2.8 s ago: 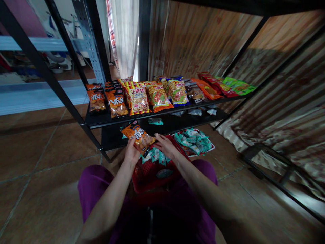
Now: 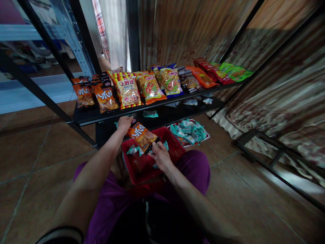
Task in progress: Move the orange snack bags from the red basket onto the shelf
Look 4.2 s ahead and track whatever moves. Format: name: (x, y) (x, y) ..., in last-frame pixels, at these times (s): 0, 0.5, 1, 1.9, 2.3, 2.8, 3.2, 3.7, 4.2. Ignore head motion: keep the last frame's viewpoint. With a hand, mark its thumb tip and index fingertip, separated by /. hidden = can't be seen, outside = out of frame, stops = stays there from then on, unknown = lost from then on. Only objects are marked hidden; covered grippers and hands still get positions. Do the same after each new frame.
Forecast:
left hand: (133, 117)/(133, 121) (135, 117)/(135, 121) (130, 128)/(131, 129) (139, 131)/(143, 131) (137, 130)/(142, 129) (138, 131)/(142, 131) (138, 133)/(137, 128) (134, 131)/(134, 125) (128, 121)/(133, 123)
right hand: (153, 143)/(155, 145) (149, 147)/(153, 145) (150, 141)/(156, 144) (143, 144)/(148, 143) (141, 144)/(146, 142) (143, 145)/(147, 142) (142, 149)/(140, 144) (143, 151)/(134, 149) (147, 149)/(138, 152)

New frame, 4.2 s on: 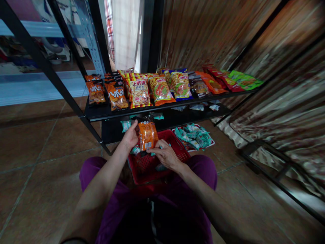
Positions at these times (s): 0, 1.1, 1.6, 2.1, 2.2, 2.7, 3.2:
left hand: (138, 121)/(143, 122) (137, 124)/(134, 123) (137, 123)/(136, 121) unknown
right hand: (155, 150)/(147, 151) (163, 148)/(156, 150) (164, 147)/(158, 147) (165, 142)/(170, 141) (165, 141)/(168, 141) (164, 142)/(167, 143) (166, 142)/(169, 144)

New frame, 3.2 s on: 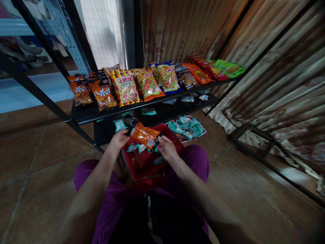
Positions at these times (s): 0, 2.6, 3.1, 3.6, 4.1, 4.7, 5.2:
right hand: (157, 137)/(160, 138) (155, 142)/(157, 140) (150, 142)/(154, 142) (152, 138)/(154, 138) (152, 140)/(156, 139) (156, 137)/(159, 135) (155, 133)/(158, 139)

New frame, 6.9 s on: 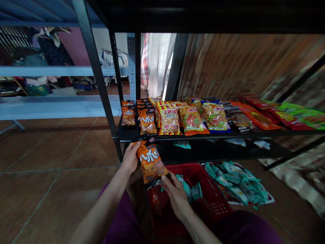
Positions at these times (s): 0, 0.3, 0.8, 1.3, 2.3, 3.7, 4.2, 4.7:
orange snack bag with black ends: (151, 161) (142, 148) (135, 127) (133, 117) (128, 117) (126, 119) (124, 116) (124, 115)
left hand: (142, 142)/(139, 143) (135, 129)/(132, 130) (128, 111)/(128, 113) (132, 128)/(126, 118) (127, 129)/(125, 122) (132, 126)/(125, 120) stops
right hand: (163, 177)/(163, 172) (155, 156)/(154, 154) (143, 137)/(143, 134) (139, 124)/(141, 123) (136, 130)/(131, 124) (127, 118)/(126, 111) (125, 119)/(125, 114) unknown

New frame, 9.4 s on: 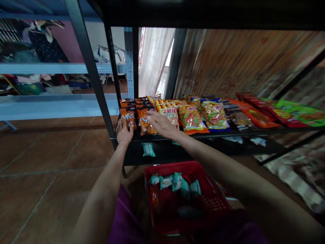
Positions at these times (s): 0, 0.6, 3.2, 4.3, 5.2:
orange snack bag with black ends: (155, 200) (155, 200) (168, 184) (172, 174) (177, 174)
left hand: (131, 125)/(123, 118) (131, 125)/(121, 118) (160, 183)/(162, 187) unknown
right hand: (146, 117)/(143, 118) (165, 169)/(165, 174) (172, 190)/(174, 194) (179, 157)/(181, 155) (179, 155)/(181, 153)

